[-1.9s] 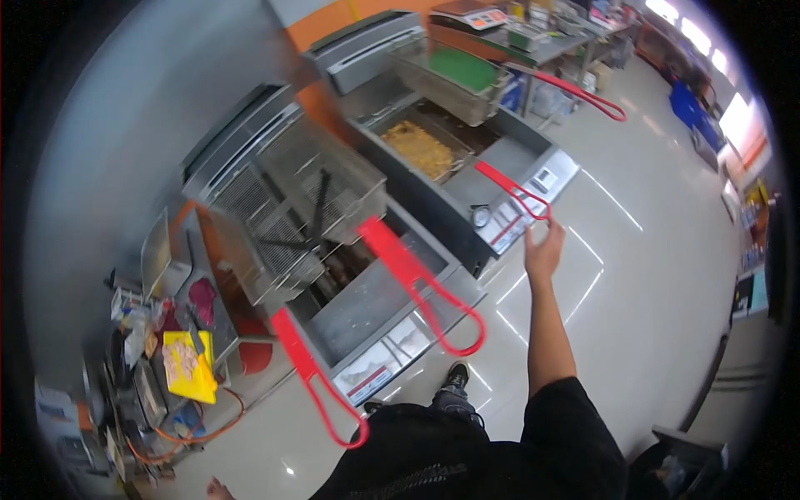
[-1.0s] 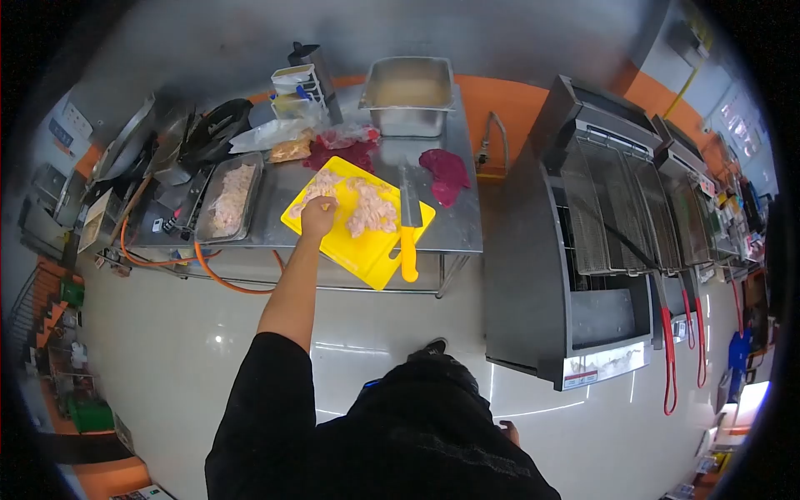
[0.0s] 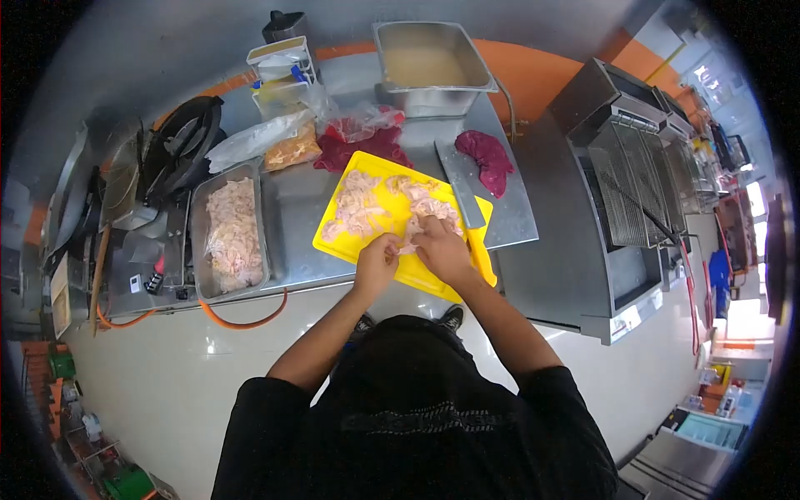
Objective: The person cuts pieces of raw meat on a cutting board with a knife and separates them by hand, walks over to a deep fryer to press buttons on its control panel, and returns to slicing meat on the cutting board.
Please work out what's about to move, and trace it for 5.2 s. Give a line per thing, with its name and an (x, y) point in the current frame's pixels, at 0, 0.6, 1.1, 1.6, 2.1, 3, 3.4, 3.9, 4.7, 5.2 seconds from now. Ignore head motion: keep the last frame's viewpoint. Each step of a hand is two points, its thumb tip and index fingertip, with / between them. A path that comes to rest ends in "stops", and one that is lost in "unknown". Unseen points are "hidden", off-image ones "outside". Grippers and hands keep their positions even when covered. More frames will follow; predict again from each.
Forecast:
yellow-handled knife: (470, 215) (470, 215) (470, 215) (470, 215) (470, 215) (509, 218) (431, 282) (438, 289) (419, 276) (432, 285)
pale piece of raw chicken skin: (406, 245) (372, 228) (392, 250) (395, 254) (401, 243) (418, 225) (396, 247) (397, 245) (392, 247) (405, 241)
left hand: (395, 253)/(397, 240) (380, 226)/(373, 225) (394, 246)/(391, 242) (383, 259)/(381, 250) (372, 241)/(379, 244) (413, 222)/(411, 218) (381, 251)/(378, 252) (389, 250)/(376, 252) (384, 257)/(380, 254) (347, 227)/(341, 226)
right hand: (423, 247)/(414, 236) (453, 207)/(454, 201) (409, 241)/(405, 230) (409, 238)/(403, 244) (415, 221)/(416, 221) (505, 277)/(511, 259) (473, 330)/(477, 318) (480, 340)/(486, 329) (457, 320)/(465, 311) (477, 334)/(483, 324)

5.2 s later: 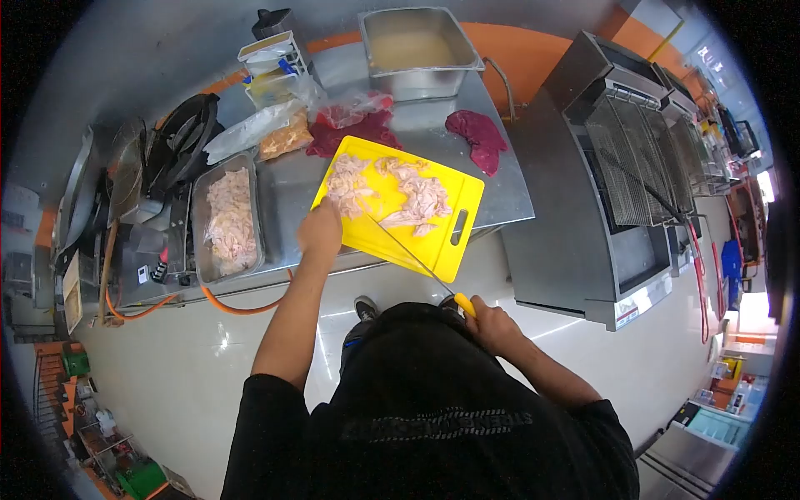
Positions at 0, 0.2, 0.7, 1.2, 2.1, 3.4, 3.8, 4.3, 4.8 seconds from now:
yellow-handled knife: (424, 265) (436, 267) (436, 268) (431, 264) (412, 232) (478, 244) (444, 254) (435, 257) (433, 265)
strip of raw chicken skin: hidden hidden hidden hidden hidden (409, 199) (391, 215) (383, 224) (385, 219)
left hand: (336, 209)/(330, 208) (339, 191)/(335, 181) (336, 190)/(340, 180) (389, 218)/(387, 210) (391, 223)/(389, 216) (409, 196)/(405, 193) (384, 223)/(388, 213) (366, 234)/(363, 222) (376, 216)/(371, 215)
right hand: (467, 314)/(475, 304) (475, 320)/(483, 310) (469, 321)/(476, 314) (464, 322)/(472, 313) (432, 292)/(443, 289) (494, 310)/(497, 313) (475, 313)/(482, 313) (470, 316)/(479, 315) (467, 320)/(474, 320)

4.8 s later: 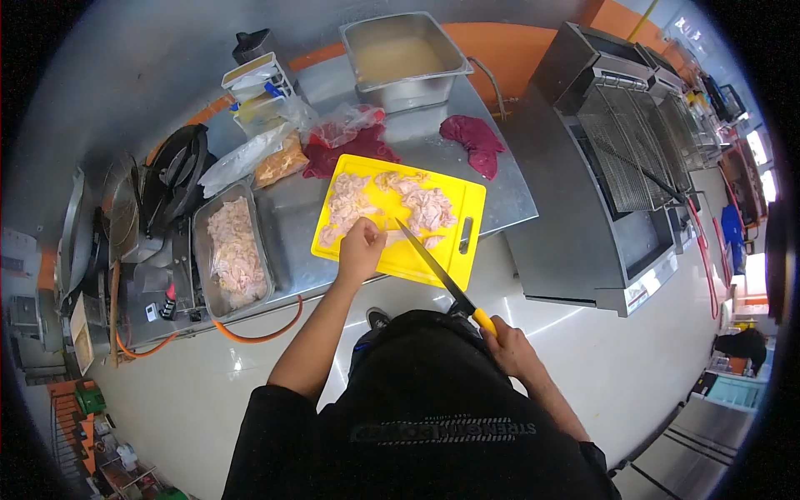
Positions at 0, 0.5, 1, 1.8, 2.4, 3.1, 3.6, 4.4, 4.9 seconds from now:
yellow-handled knife: (446, 279) (465, 258) (428, 282) (437, 279) (419, 265) (452, 259) (447, 257) (465, 240) (458, 254)
strip of raw chicken skin: (391, 236) (404, 228) (384, 245) (394, 235) (392, 237) (377, 220) (375, 239) (399, 222) (380, 238)
left hand: (382, 234)/(377, 233) (398, 225)/(397, 217) (375, 249)/(367, 241) (387, 242)/(382, 235) (388, 246)/(386, 242) (376, 212)/(373, 204) (373, 239)/(375, 228) (401, 216)/(396, 206) (381, 241)/(375, 232)
right hand: (484, 328)/(491, 326) (499, 316)/(503, 316) (473, 329)/(480, 321) (482, 326)/(489, 320) (457, 308)/(465, 300) (493, 312)/(500, 311) (489, 307)/(496, 307) (500, 297)/(506, 299) (495, 305)/(501, 306)

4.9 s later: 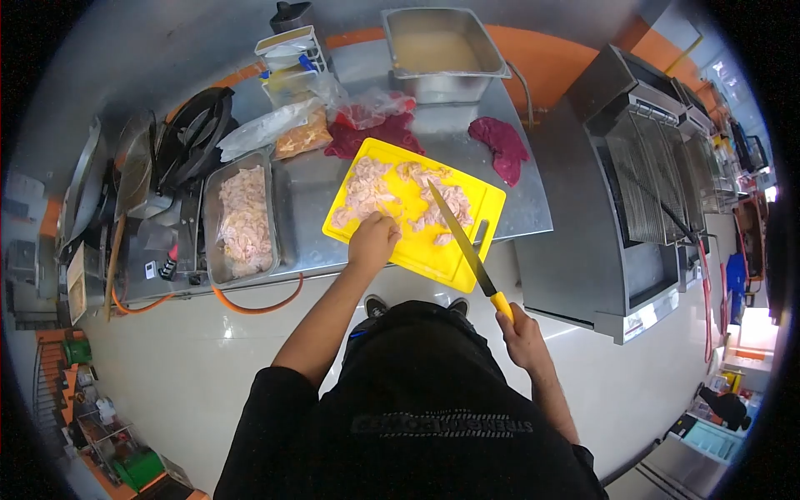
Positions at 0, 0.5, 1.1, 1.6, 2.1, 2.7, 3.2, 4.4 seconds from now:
yellow-handled knife: (470, 255) (462, 255) (441, 268) (464, 253) (437, 272) (434, 275) (432, 272) (508, 260)
strip of raw chicken skin: (394, 227) (390, 228) (384, 235) (396, 211) (380, 235) (379, 227) (381, 223) hidden
left hand: (395, 230)/(390, 220) (397, 223)/(397, 222) (372, 237)/(369, 234) (387, 219)/(385, 216) (373, 253)/(364, 245) (381, 237)/(377, 234) (366, 234)/(361, 233) (396, 203)/(404, 189)
right hand: (500, 312)/(505, 314) (495, 312)/(499, 314) (481, 317)/(490, 315) (497, 311)/(503, 312) (478, 321)/(488, 315) (477, 318)/(486, 313) (471, 316)/(482, 311) (532, 318)/(535, 322)

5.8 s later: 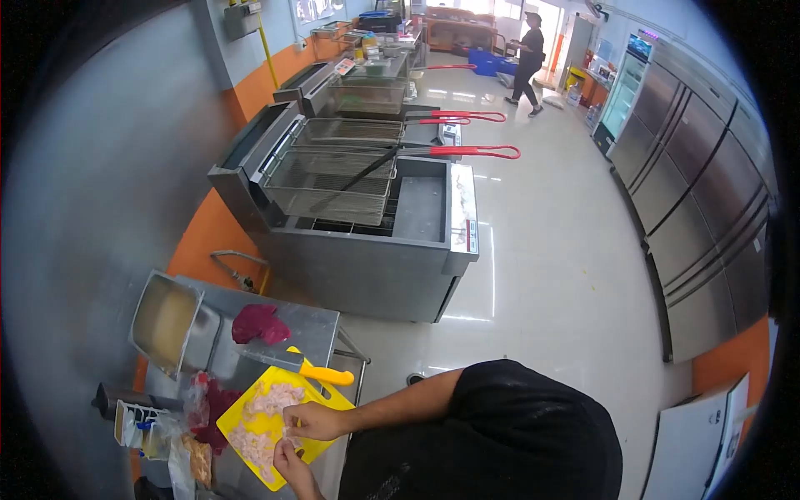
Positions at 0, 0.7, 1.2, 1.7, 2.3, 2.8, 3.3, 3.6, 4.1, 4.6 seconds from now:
yellow-handled knife: (298, 367) (298, 367) (298, 367) (298, 367) (298, 367) (298, 367) (298, 367) (287, 360) (293, 355) (330, 392)
pale piece of raw chicken skin: (291, 434) (284, 440) (278, 447) (271, 446) (263, 449) (288, 449) (284, 425) (288, 428) (289, 425) (283, 438)
left hand: (288, 436)/(287, 433) (278, 448)/(283, 444) (268, 456)/(262, 448) (271, 459)/(262, 451) (273, 461)/(258, 446) (291, 454)/(279, 445) (293, 444)/(286, 446) (290, 433)/(282, 434) (285, 428)/(282, 426) (287, 442)/(278, 438)
right hand: (289, 432)/(292, 425) (277, 431)/(276, 427) (278, 433)/(275, 433) (259, 427)/(263, 428) (280, 456)/(258, 452) (279, 447)/(276, 443) (287, 416)/(277, 409) (310, 391)/(294, 377) (323, 380)/(315, 364) (371, 401)/(364, 391)

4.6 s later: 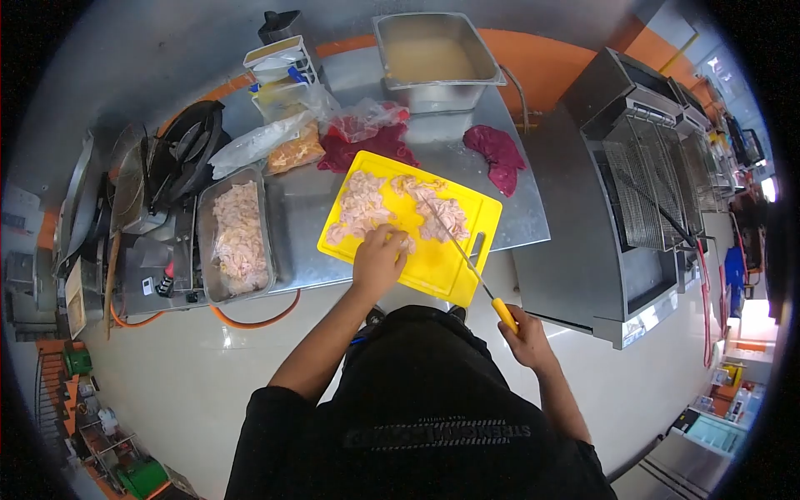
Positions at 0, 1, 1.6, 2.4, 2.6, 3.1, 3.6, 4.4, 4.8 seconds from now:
yellow-handled knife: (470, 264) (468, 281) (457, 285) (451, 291) (446, 289) (440, 276) (455, 287) (460, 273) (462, 264)
pale piece of raw chicken skin: (405, 241) (394, 239) (405, 245) (409, 241) (413, 240) (410, 239) (392, 242) (383, 245) (397, 238)
left hand: (402, 247)/(402, 235) (392, 234)/(393, 224) (397, 245)/(396, 239) (405, 242)/(401, 237) (407, 242)/(403, 239) (404, 242)/(400, 241) (388, 233)/(387, 234) (382, 240)/(377, 236) (388, 234)/(386, 229)
right hand: (501, 324)/(503, 308) (505, 333)/(504, 318) (498, 338)/(497, 319) (491, 347)/(492, 329) (485, 348)/(489, 333) (474, 325)/(482, 315) (493, 347)/(498, 335) (500, 331)/(504, 321) (498, 324)/(502, 316)

